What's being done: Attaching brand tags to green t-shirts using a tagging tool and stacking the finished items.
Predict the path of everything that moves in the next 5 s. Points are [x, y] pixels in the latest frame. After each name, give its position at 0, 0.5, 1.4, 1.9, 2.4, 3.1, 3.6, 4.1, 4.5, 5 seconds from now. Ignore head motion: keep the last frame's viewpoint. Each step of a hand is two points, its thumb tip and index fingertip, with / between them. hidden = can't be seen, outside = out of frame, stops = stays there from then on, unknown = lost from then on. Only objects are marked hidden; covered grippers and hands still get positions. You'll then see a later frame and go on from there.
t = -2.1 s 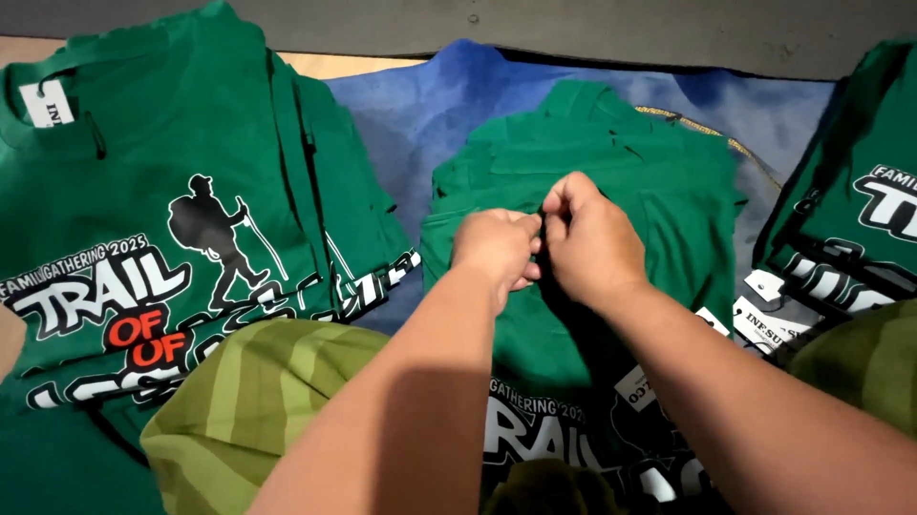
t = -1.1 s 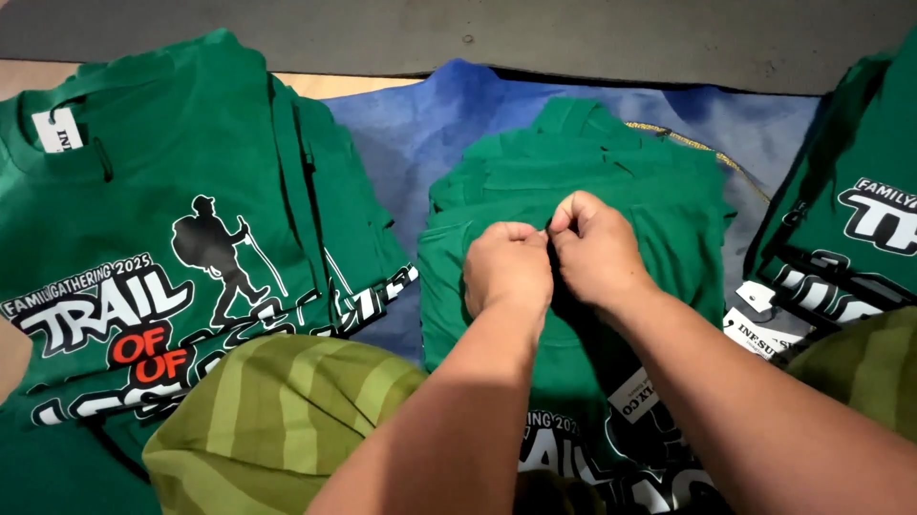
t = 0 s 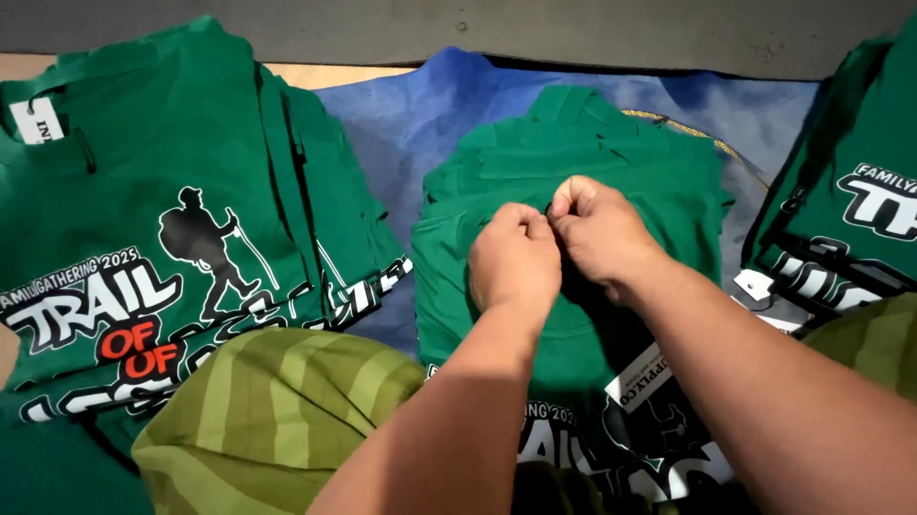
green printed t-shirt: [570, 363] [572, 363] [573, 360] [581, 362] [577, 362] [578, 361] [573, 359] [555, 379] [550, 422] [550, 422]
white brand tag with black string: [642, 376] [642, 376] [640, 377] [642, 375] [643, 375] [641, 383] [641, 382] [616, 338] [578, 265] [596, 278]
left hand: [532, 221]/[542, 228] [533, 230]/[540, 229] [533, 223]/[545, 230] [529, 225]/[540, 226] [535, 229]/[546, 232] [523, 226]/[542, 238] [521, 219]/[534, 225] [447, 227]/[458, 226] [494, 291]/[485, 280] [489, 306]/[485, 291]
right hand: [563, 235]/[553, 224] [558, 232]/[551, 228] [546, 225]/[553, 203] [550, 228]/[553, 213] [548, 219]/[558, 210] [541, 223]/[539, 226] [543, 224]/[543, 232] [546, 240]/[549, 240] [584, 275]/[591, 225] [591, 270]/[593, 278]

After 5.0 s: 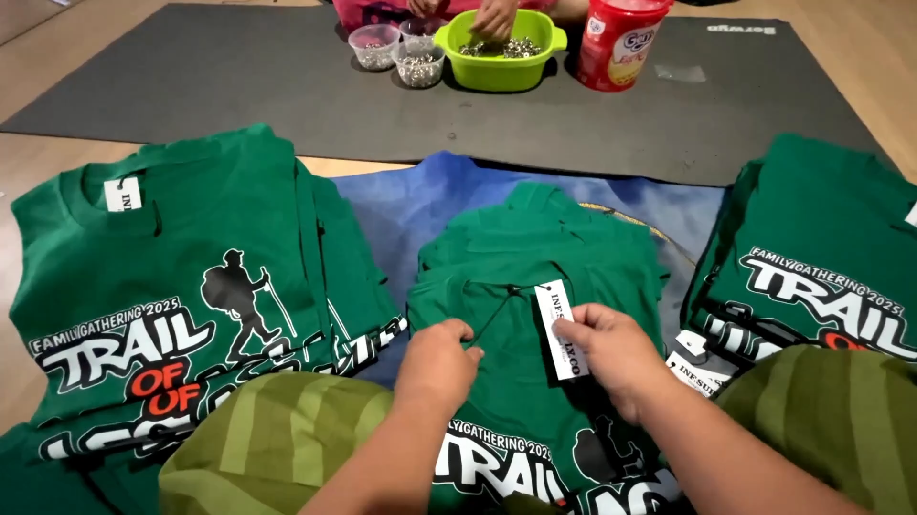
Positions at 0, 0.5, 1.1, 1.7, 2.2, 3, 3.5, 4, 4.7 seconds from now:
white brand tag with black string: [562, 329] [546, 330] [536, 326] [531, 339] [526, 342] [538, 319] [540, 307] [525, 324] [524, 310]
left hand: [474, 355]/[470, 343] [491, 358]/[487, 364] [522, 380]/[527, 378] [510, 350]/[511, 359] [522, 346]/[515, 349] [501, 337]/[522, 338] [529, 359]/[531, 361] [520, 364]/[513, 376] [521, 353]/[518, 358]
right hand: [557, 322]/[559, 329] [557, 318]/[533, 323] [555, 319]/[538, 318] [531, 344]/[519, 345] [534, 334]/[531, 342] [544, 325]/[552, 336] [548, 318]/[545, 326] [557, 344]/[559, 339] [540, 342]/[513, 332]

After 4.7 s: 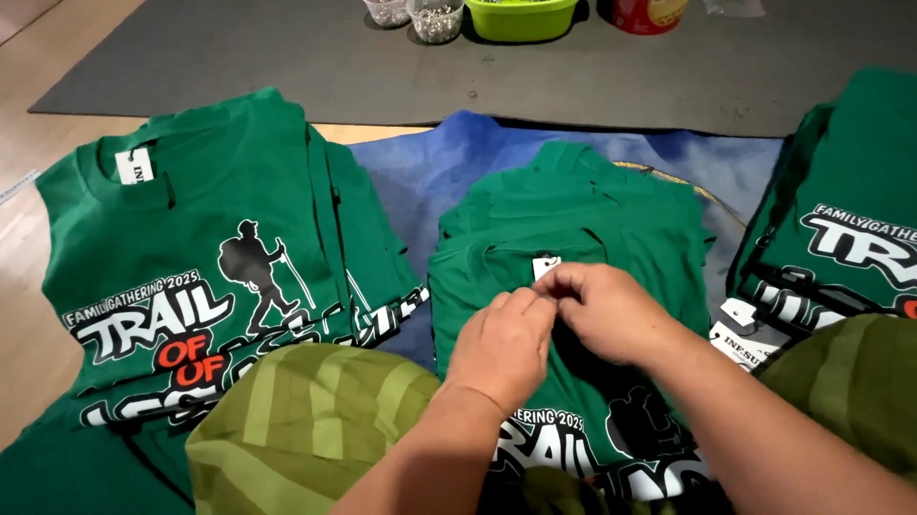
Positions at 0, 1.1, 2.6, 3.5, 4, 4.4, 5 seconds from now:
green printed t-shirt: [570, 386] [570, 386] [571, 374] [578, 362] [565, 363] [560, 361] [549, 351]
left hand: [545, 320]/[541, 326] [493, 308]/[483, 258] [505, 302]/[496, 245] [563, 285]/[559, 229] [487, 277]/[466, 258] [474, 297]/[472, 284] [482, 292]/[465, 282]
right hand: [566, 309]/[536, 298] [629, 289]/[633, 231] [619, 287]/[633, 261] [622, 281]/[636, 246] [659, 250]/[672, 237] [636, 314]/[653, 302] [619, 315]/[639, 288]

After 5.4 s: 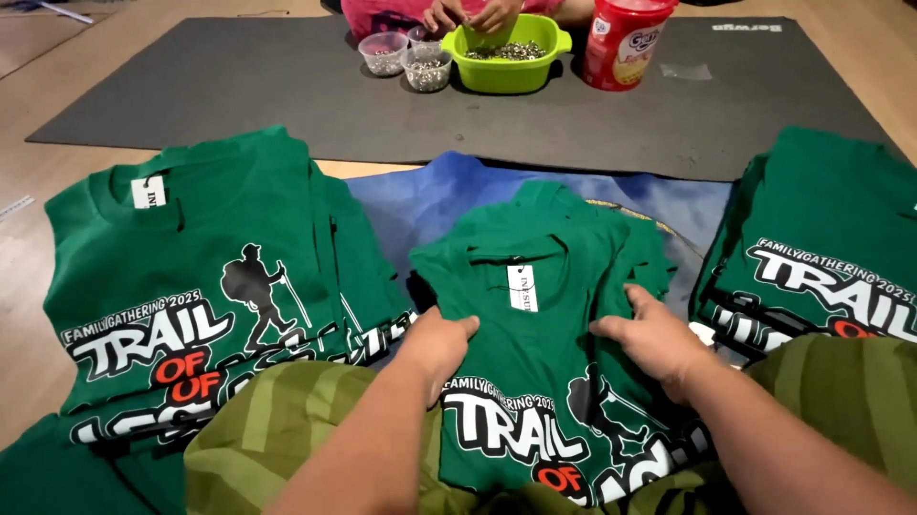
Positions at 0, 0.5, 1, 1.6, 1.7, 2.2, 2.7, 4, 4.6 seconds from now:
green printed t-shirt: [533, 369] [425, 383] outside outside outside outside [69, 474] stops
green printed t-shirt: hidden [500, 279] [500, 279] [500, 279] [500, 279] [500, 279] [500, 279] [550, 344] [548, 341]
left hand: [483, 322]/[474, 317] [370, 323]/[384, 295] outside outside outside outside [71, 480]/outside [527, 452]/[541, 369] [523, 373]/[514, 373]
right hand: [593, 333]/[611, 302] [465, 326]/[451, 261] outside outside/[84, 454] outside/[97, 468] outside/[95, 511] [46, 500]/outside [553, 410]/[573, 313] [573, 398]/[562, 382]

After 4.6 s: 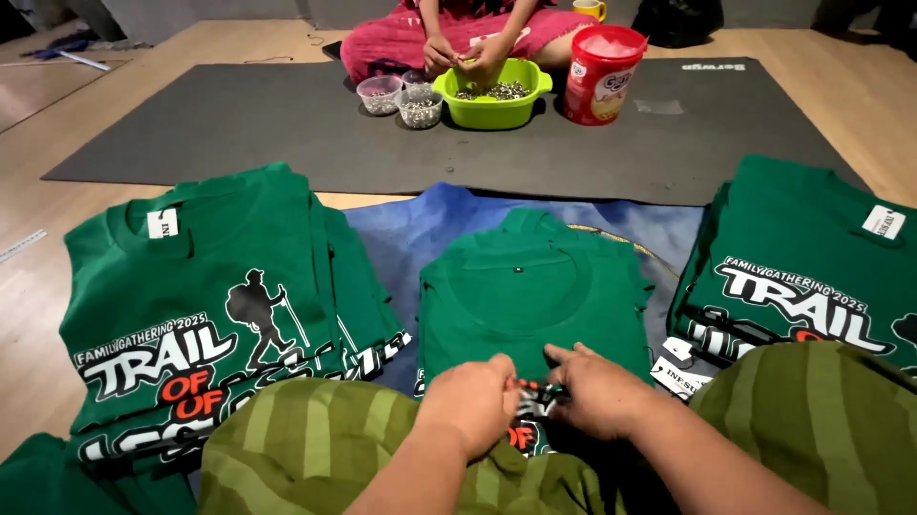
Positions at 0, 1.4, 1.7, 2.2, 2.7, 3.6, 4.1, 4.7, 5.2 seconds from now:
green printed t-shirt: [533, 358] [536, 403] stops
white brand tag with black string: hidden hidden hidden [517, 386] [510, 387] [551, 355] [621, 348] [619, 355] [620, 357]
left hand: [509, 389]/[501, 390] [518, 426]/[515, 368] [525, 398]/[512, 350] [508, 415]/[505, 401] [501, 383]/[506, 386] [458, 340]/[463, 357] [471, 356]/[481, 363] [493, 385]/[494, 396] [501, 376]/[497, 393]
right hand: [560, 414]/[549, 399] [658, 365]/[649, 374] [595, 333]/[590, 332] [523, 397]/[518, 385] [517, 407]/[506, 373] [543, 374]/[559, 373] [622, 356]/[613, 327] [509, 399]/[476, 360] [506, 388]/[498, 380]

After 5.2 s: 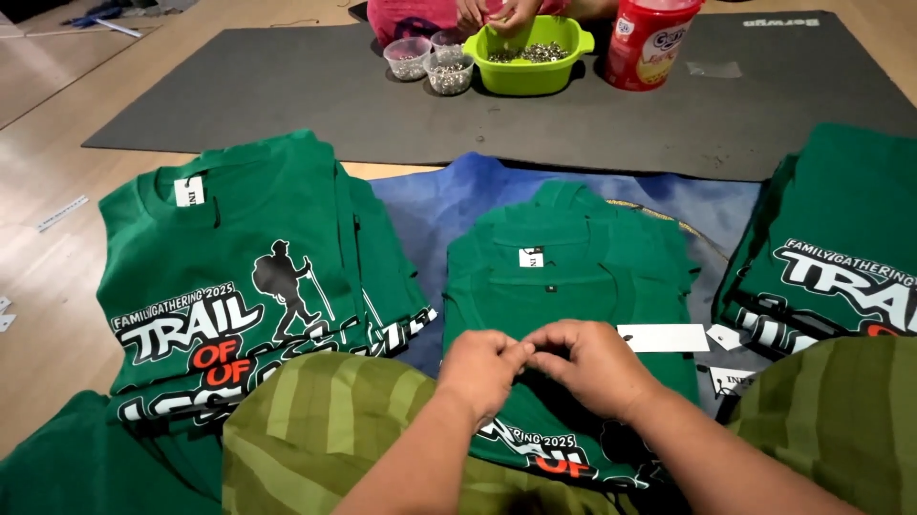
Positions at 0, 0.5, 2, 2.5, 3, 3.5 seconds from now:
green printed t-shirt: [566, 392] [566, 392] [573, 362] stops
white brand tag with black string: [662, 338] [670, 341] [685, 336] stops
left hand: [530, 352]/[525, 369] [533, 356]/[529, 370] [549, 285]/[553, 276] [547, 282]/[552, 274] [544, 289]/[550, 278] [551, 288]/[548, 284]
right hand: [535, 365]/[527, 356] [554, 353]/[550, 349] [573, 291]/[571, 285] [570, 286]/[568, 283] stops

